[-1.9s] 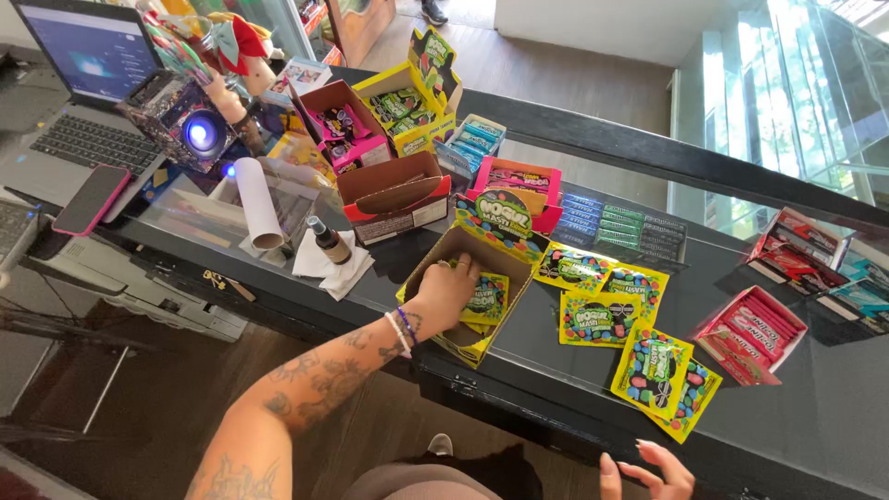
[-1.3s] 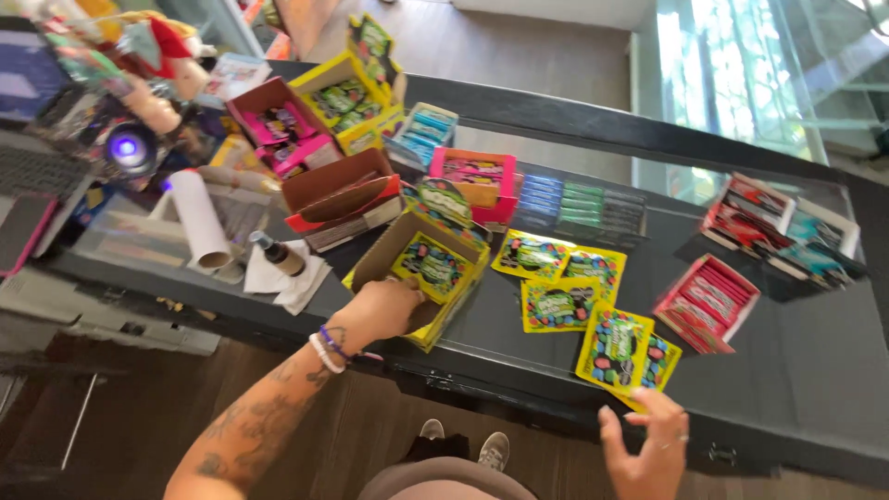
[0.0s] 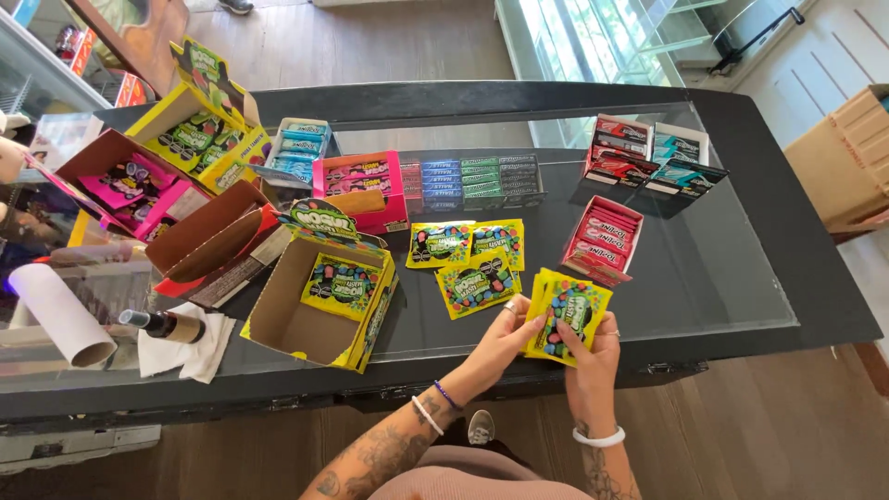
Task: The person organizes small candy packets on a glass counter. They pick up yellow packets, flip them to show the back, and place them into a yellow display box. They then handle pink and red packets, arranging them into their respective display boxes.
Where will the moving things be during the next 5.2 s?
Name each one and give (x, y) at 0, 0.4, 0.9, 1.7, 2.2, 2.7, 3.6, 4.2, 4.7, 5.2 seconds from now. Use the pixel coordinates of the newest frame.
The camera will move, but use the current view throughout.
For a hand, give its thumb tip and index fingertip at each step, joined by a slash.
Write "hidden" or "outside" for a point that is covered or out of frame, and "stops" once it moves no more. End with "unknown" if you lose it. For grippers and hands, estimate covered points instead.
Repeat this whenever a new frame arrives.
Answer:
stack of yellow candy packets: (567, 318) (539, 301) (491, 306) (493, 327) (461, 362) (441, 372) (426, 389) (342, 401) (318, 416) (419, 382)
left hand: (542, 317)/(539, 321) (504, 305)/(526, 286) (500, 333)/(506, 306) (435, 376)/(429, 329) (462, 399)/(472, 356) (431, 392)/(453, 363) (418, 411)/(441, 372) (331, 428)/(373, 362) (323, 452)/(362, 375) (408, 425)/(460, 371)
right hand: (561, 323)/(580, 316) (587, 314)/(581, 291) (514, 308)/(528, 261) (485, 331)/(494, 295) (455, 376)/(457, 349) (449, 410)/(443, 387) (424, 399)/(415, 397) (556, 297)/(515, 251) (508, 394)/(516, 383) (724, 223)/(707, 182)

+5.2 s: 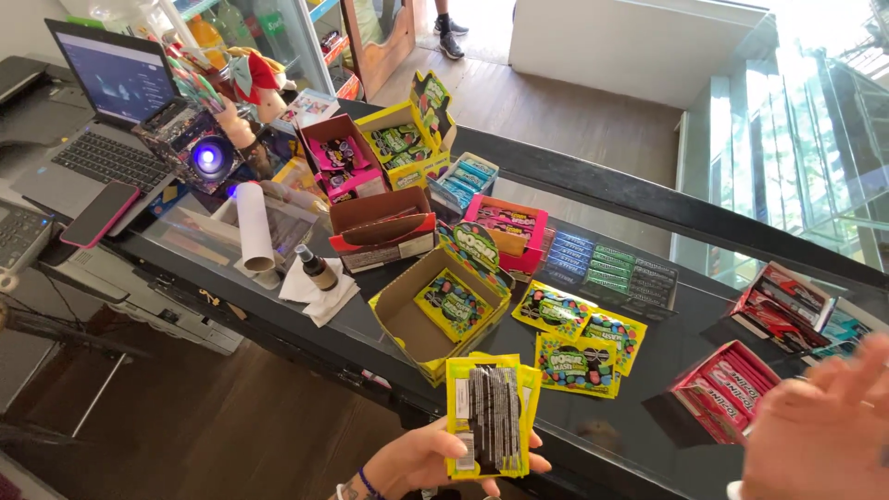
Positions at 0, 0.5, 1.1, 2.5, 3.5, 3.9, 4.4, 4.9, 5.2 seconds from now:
stack of yellow candy packets: (490, 415) (531, 456) (546, 472) (566, 442) (506, 360) (523, 364) (589, 442) stops
left hand: (469, 446)/(529, 428) outside/(564, 437) outside/(577, 471) (557, 474)/(552, 434) (487, 385)/(500, 359) (503, 386)/(497, 359) (563, 441)/(561, 422) (562, 440)/(559, 406) (554, 438)/(562, 405)
right hand: outside (875, 481)/(843, 402) (571, 492)/(587, 424) (583, 460)/(605, 423) (681, 452)/(683, 457) (677, 453)/(672, 461) (658, 476)/(621, 443) (628, 446)/(611, 422) (640, 450)/(615, 428)

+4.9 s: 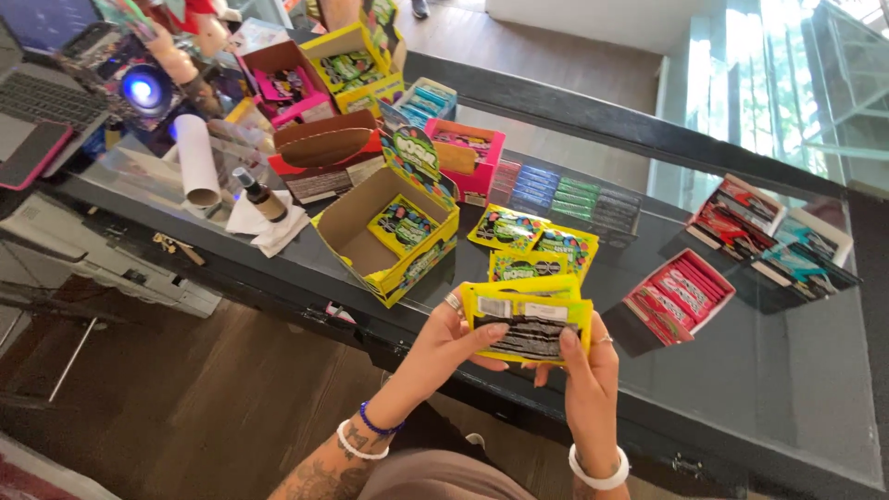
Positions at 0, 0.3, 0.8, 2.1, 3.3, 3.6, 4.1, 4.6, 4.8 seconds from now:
stack of yellow candy packets: (528, 322) (526, 327) (527, 323) (508, 364) (557, 350) (557, 348) (560, 353) (577, 352) (569, 357)
left hand: (502, 330)/(503, 303) (491, 325)/(504, 300) (494, 345)/(488, 299) (487, 334)/(490, 314) (524, 357)/(523, 329) (488, 334)/(481, 323) (515, 377)/(532, 320) (529, 391)/(550, 353) (544, 405)/(566, 368)
right hand: (566, 331)/(553, 314) (578, 334)/(556, 320) (544, 366)/(567, 319) (516, 362)/(521, 342) (574, 357)/(572, 341) (597, 362)/(625, 332) (572, 357)/(584, 337) (611, 358)/(632, 338) (609, 363)/(633, 337)

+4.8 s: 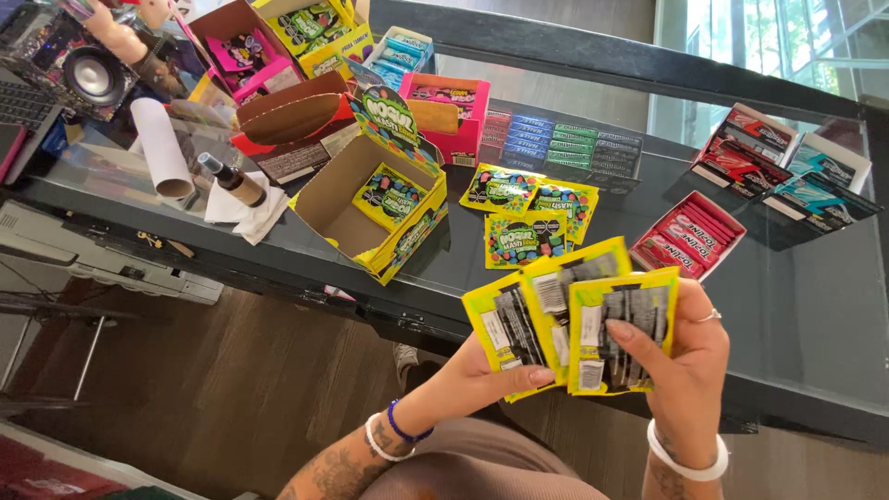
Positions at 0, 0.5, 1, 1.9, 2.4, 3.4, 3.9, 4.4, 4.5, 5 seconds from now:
stack of yellow candy packets: (572, 322) (550, 315) (547, 307) (527, 305) (346, 249) (373, 225) (377, 230) (351, 222) stops
yellow Mogul candy packet: (500, 189) (500, 189) (500, 189) (500, 189) (500, 189) (500, 189) (500, 189) (500, 189) (500, 189) (519, 188)
left hand: (548, 376)/(570, 335) (553, 364)/(563, 328) (562, 379)/(562, 335) (559, 374)/(546, 316) (381, 292)/(381, 251) (338, 242)/(362, 253) (377, 251)/(400, 212) (384, 241)/(389, 195) (417, 265)/(424, 214) (481, 206)/(528, 163)
right hand: (615, 324)/(639, 294) (579, 314)/(602, 276) (567, 293)/(566, 232) (527, 297)/(529, 229) (590, 356)/(601, 311) (538, 361)/(536, 341) (561, 372)/(549, 362) (560, 382)/(542, 365) (565, 360)/(553, 346) (561, 310)/(562, 291)

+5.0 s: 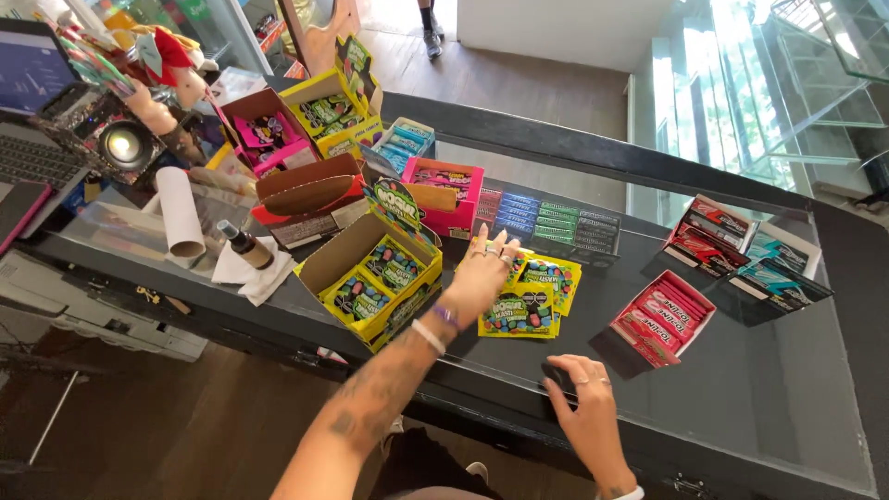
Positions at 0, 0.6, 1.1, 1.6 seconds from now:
yellow Mogul candy packet: (518, 312) (538, 332) (526, 345) (539, 362)
yellow Mogul candy packet: (508, 264) (535, 277) stops
left hand: (473, 279)/(516, 241) (530, 355)/(546, 311) (520, 373)/(529, 295) (516, 369)/(532, 341)
right hand: (549, 383)/(549, 363) (551, 382)/(552, 371) (560, 381)/(561, 374) (545, 380)/(582, 339)

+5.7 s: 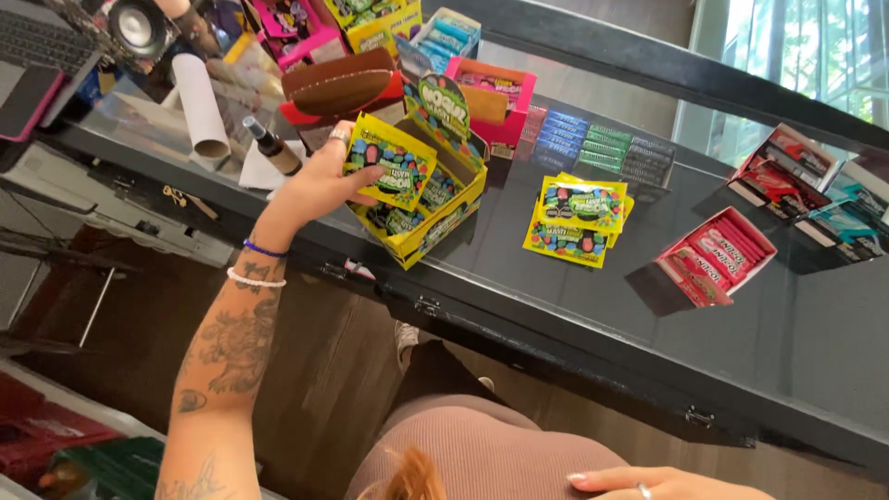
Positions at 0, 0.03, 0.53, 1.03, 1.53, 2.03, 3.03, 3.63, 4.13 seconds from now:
yellow Mogul candy packet: (389, 162) (388, 162) (371, 158) (429, 177) stops
yellow Mogul candy packet: (582, 203) (582, 203) (582, 203) (582, 203) (582, 203) (573, 202) (598, 223) stops
yellow Mogul candy packet: (564, 239) (564, 239) (564, 239) (564, 239) (564, 239) (560, 246) (547, 257) (555, 286) (364, 168)
left hand: (385, 168)/(371, 133) (385, 169)/(370, 132) (368, 164)/(354, 138) (422, 181)/(407, 147) (397, 212)/(418, 200) (486, 280)/(498, 272) (548, 271)/(541, 253) (545, 279)/(543, 264) (353, 168)/(340, 136)
right hand: outside/(610, 478) outside/(603, 478) (567, 490)/(583, 497) (596, 433)/(587, 443) (586, 346)/(579, 328) (555, 231)/(578, 190) (548, 275)/(563, 253) (561, 302)/(586, 281) (603, 303)/(614, 285)

